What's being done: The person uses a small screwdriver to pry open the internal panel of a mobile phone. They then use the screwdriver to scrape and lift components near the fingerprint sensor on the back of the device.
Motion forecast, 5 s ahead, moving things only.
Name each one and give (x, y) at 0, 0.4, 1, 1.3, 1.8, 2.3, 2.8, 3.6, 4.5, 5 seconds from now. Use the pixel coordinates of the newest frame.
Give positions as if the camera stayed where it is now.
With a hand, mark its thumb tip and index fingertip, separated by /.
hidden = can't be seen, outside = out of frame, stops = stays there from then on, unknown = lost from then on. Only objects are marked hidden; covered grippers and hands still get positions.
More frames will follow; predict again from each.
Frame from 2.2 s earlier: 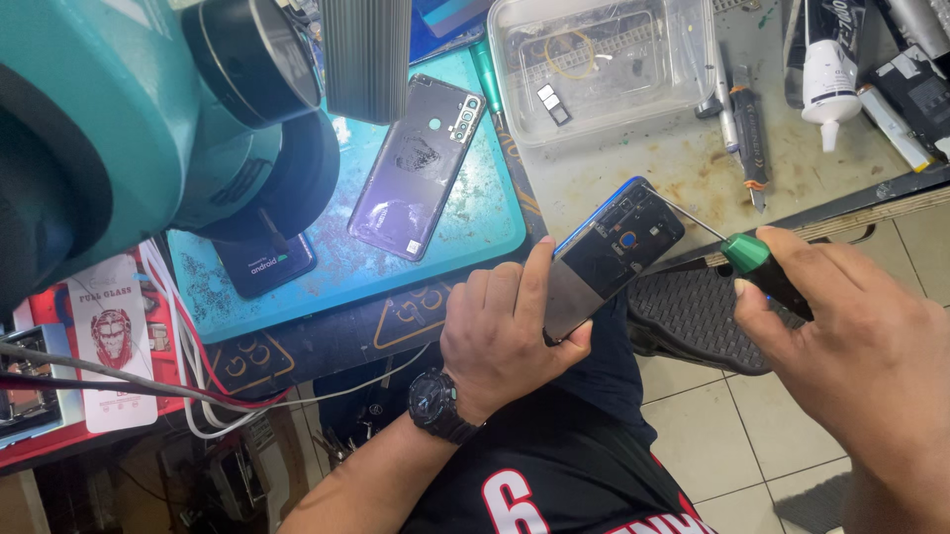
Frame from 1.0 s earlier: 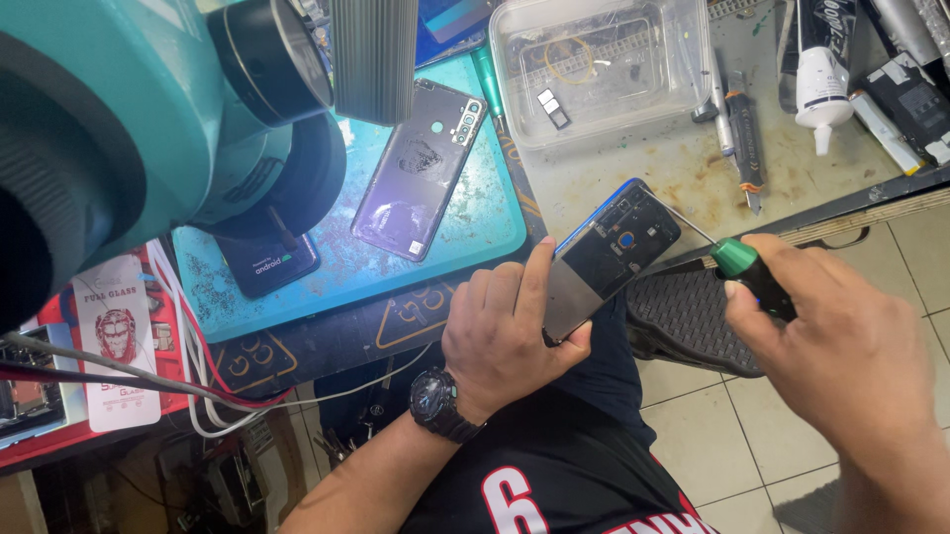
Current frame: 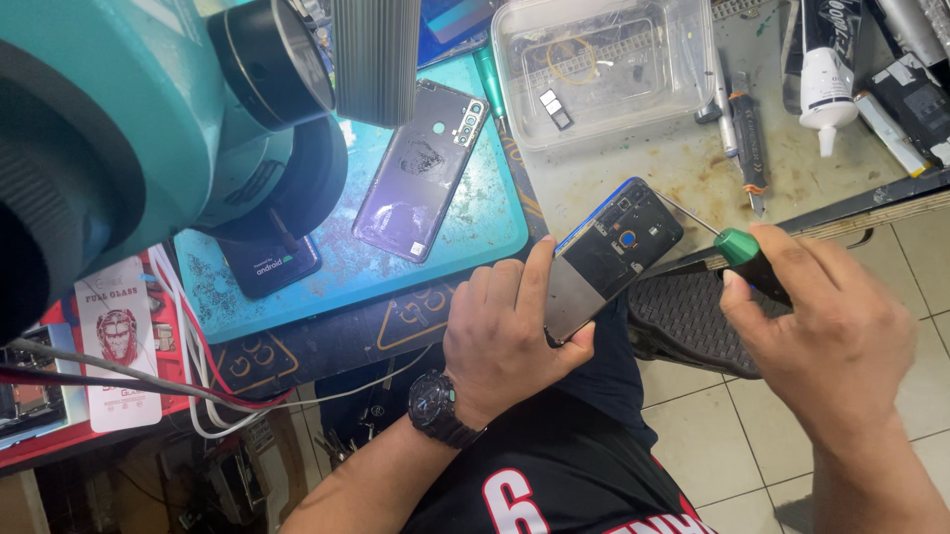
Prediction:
opened phone with blue frame: (597, 263) (598, 262) (598, 261) (597, 261) (598, 261) (597, 261) (588, 262) (570, 231) (569, 228) (574, 240)
green and black screwdriver: (738, 248) (732, 252) (727, 249) (727, 250) (735, 249) (725, 248) (739, 237) (755, 247) (811, 220) (755, 237)
left hand: (587, 326)/(551, 237) (585, 325)/(549, 237) (587, 327)/(549, 236) (588, 326)/(548, 235) (586, 324)/(549, 235) (588, 326)/(549, 232) (583, 325)/(549, 228) (530, 294)/(547, 186) (525, 286)/(548, 185) (537, 300)/(543, 196)
right hand: (734, 273)/(755, 230) (732, 275)/(748, 238) (723, 273)/(741, 231) (724, 273)/(741, 234) (731, 272)/(748, 233) (722, 266)/(738, 230) (737, 260)/(756, 226) (752, 274)/(766, 230) (819, 242)/(829, 189) (757, 266)/(764, 219)

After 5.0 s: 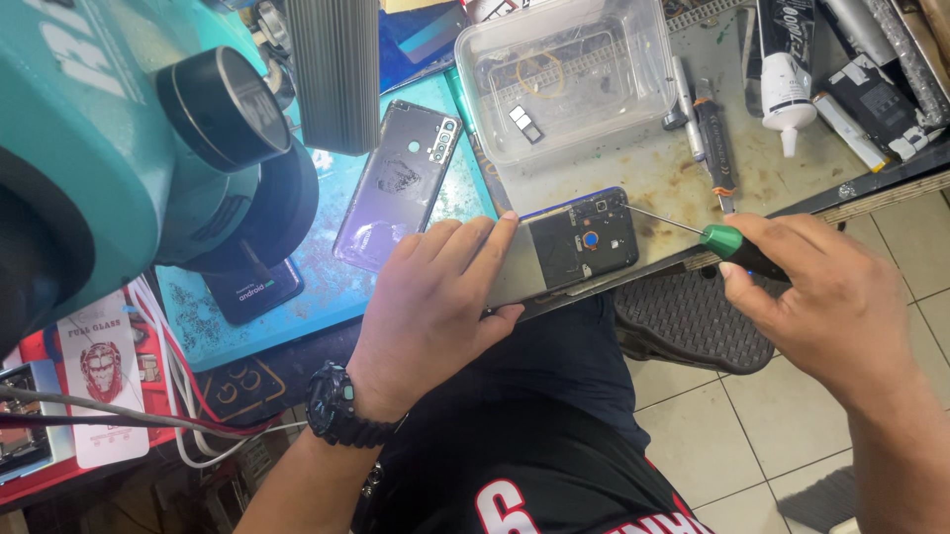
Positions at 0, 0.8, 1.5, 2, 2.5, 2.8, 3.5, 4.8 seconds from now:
opened phone with blue frame: (546, 252) (543, 255) (544, 254) (543, 254) (556, 262) (578, 268) stops
green and black screwdriver: (723, 240) (720, 243) (717, 236) (719, 243) (717, 237) (746, 250) (735, 240) (727, 233)
left hand: (515, 313)/(513, 211) (518, 319)/(510, 215) (518, 321)/(510, 216) (520, 322)/(509, 215) (535, 324)/(518, 229) (562, 333)/(535, 239) (569, 337)/(540, 248) (568, 332)/(540, 251)
right hand: (727, 268)/(731, 222) (730, 273)/(731, 228) (726, 265)/(728, 219) (727, 268)/(730, 225) (722, 263)/(731, 224) (753, 275)/(761, 238) (740, 263)/(750, 225) (735, 259)/(742, 217)

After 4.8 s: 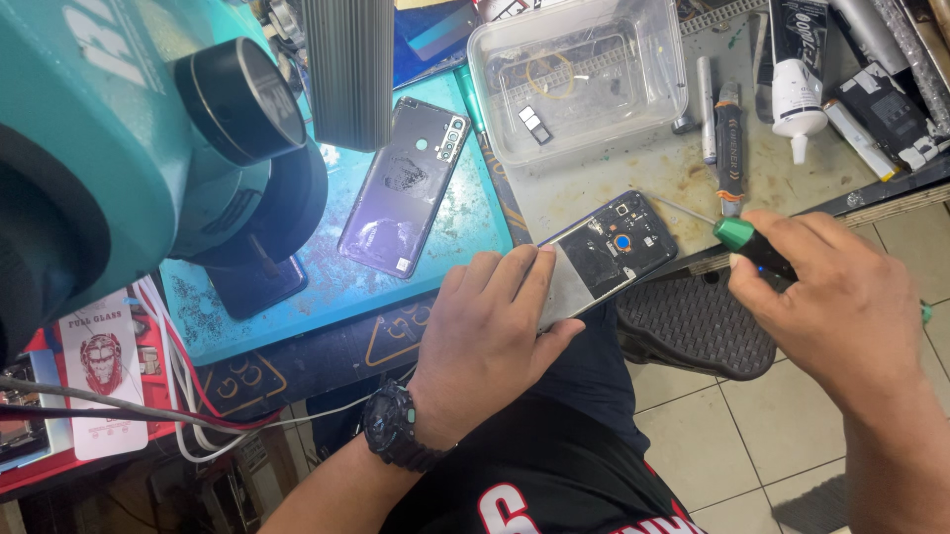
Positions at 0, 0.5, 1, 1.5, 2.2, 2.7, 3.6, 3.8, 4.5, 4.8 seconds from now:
green and black screwdriver: (735, 233) (733, 237) (725, 272) (659, 344) (726, 243) (719, 242) (717, 263) stops
left hand: (574, 330)/(547, 248) (573, 333)/(548, 247) (577, 314)/(568, 244) (543, 340)/(539, 334) (563, 419)/(586, 366) (560, 339)/(522, 245) (564, 336)/(530, 265) stops
right hand: (743, 259)/(751, 217) (742, 264)/(749, 221) (733, 300)/(731, 246) (683, 378)/(655, 312) (742, 280)/(745, 225) (734, 273)/(739, 220) (725, 297)/(735, 243) (724, 300)/(728, 243) (721, 305)/(725, 248) (724, 299)/(733, 246)

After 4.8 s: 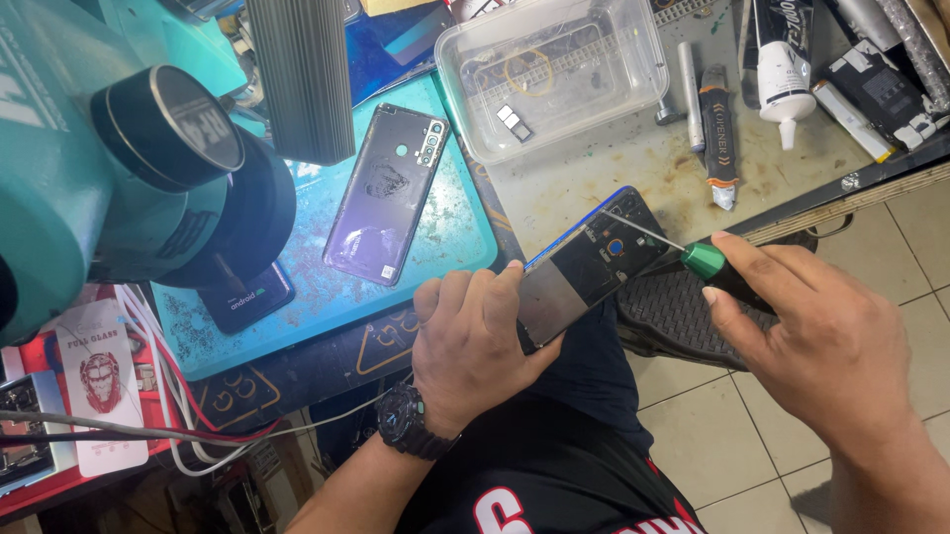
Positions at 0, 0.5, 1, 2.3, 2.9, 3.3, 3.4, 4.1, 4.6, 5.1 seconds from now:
green and black screwdriver: (704, 260) (704, 262) (692, 268) (704, 253) (715, 245) (713, 250) (718, 246) (717, 250) stops
right hand: (715, 293)/(721, 239) (715, 296)/(720, 242) (705, 306)/(705, 247) (714, 286)/(723, 234) (720, 275)/(730, 226) (723, 278)/(733, 228) (724, 274)/(738, 226) (734, 283)/(742, 234) (721, 284)/(728, 232) (723, 282)/(732, 232)

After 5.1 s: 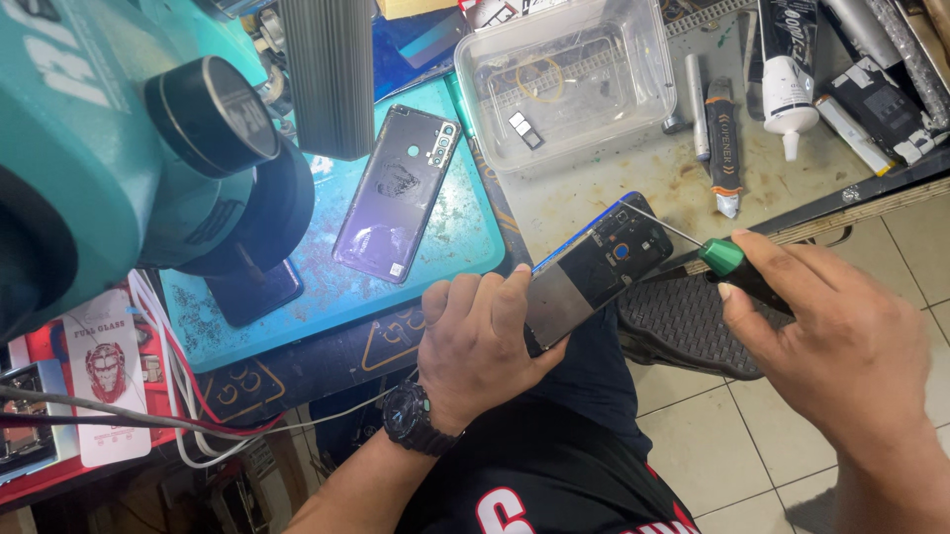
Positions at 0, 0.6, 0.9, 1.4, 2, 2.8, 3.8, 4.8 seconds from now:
left hand: (562, 336)/(524, 267) (563, 337)/(525, 268) (563, 336)/(525, 267) (569, 339)/(524, 267) (568, 338)/(523, 266) (577, 345)/(523, 269) stops

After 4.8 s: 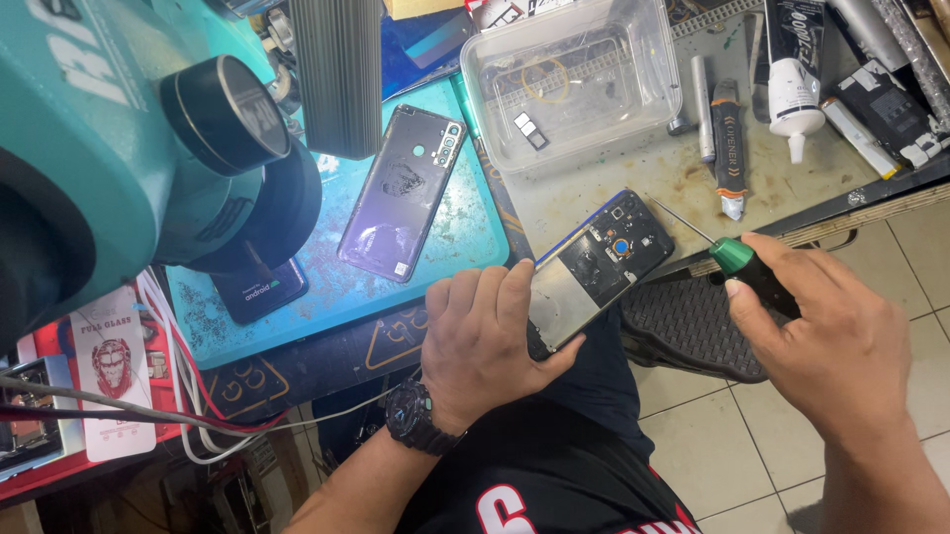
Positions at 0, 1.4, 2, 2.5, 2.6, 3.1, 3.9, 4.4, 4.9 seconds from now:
opened phone with blue frame: (588, 273) (567, 274) stops
green and black screwdriver: (732, 255) (648, 380) (632, 383) (638, 392) (659, 374) (683, 302) (657, 303) (670, 296) (696, 285)
left hand: (580, 340)/(525, 262) (436, 385)/(433, 379) (518, 395)/(520, 388) (474, 385)/(471, 383) (457, 378)/(454, 375) (560, 361)/(489, 280) (546, 342)/(499, 286) stops
right hand: (738, 279)/(749, 241) (675, 416)/(639, 350) (661, 415)/(619, 351) (668, 418)/(627, 354) (687, 402)/(649, 342) (691, 334)/(693, 272) (674, 335)/(664, 273) (684, 326)/(683, 269) (707, 312)/(705, 253)

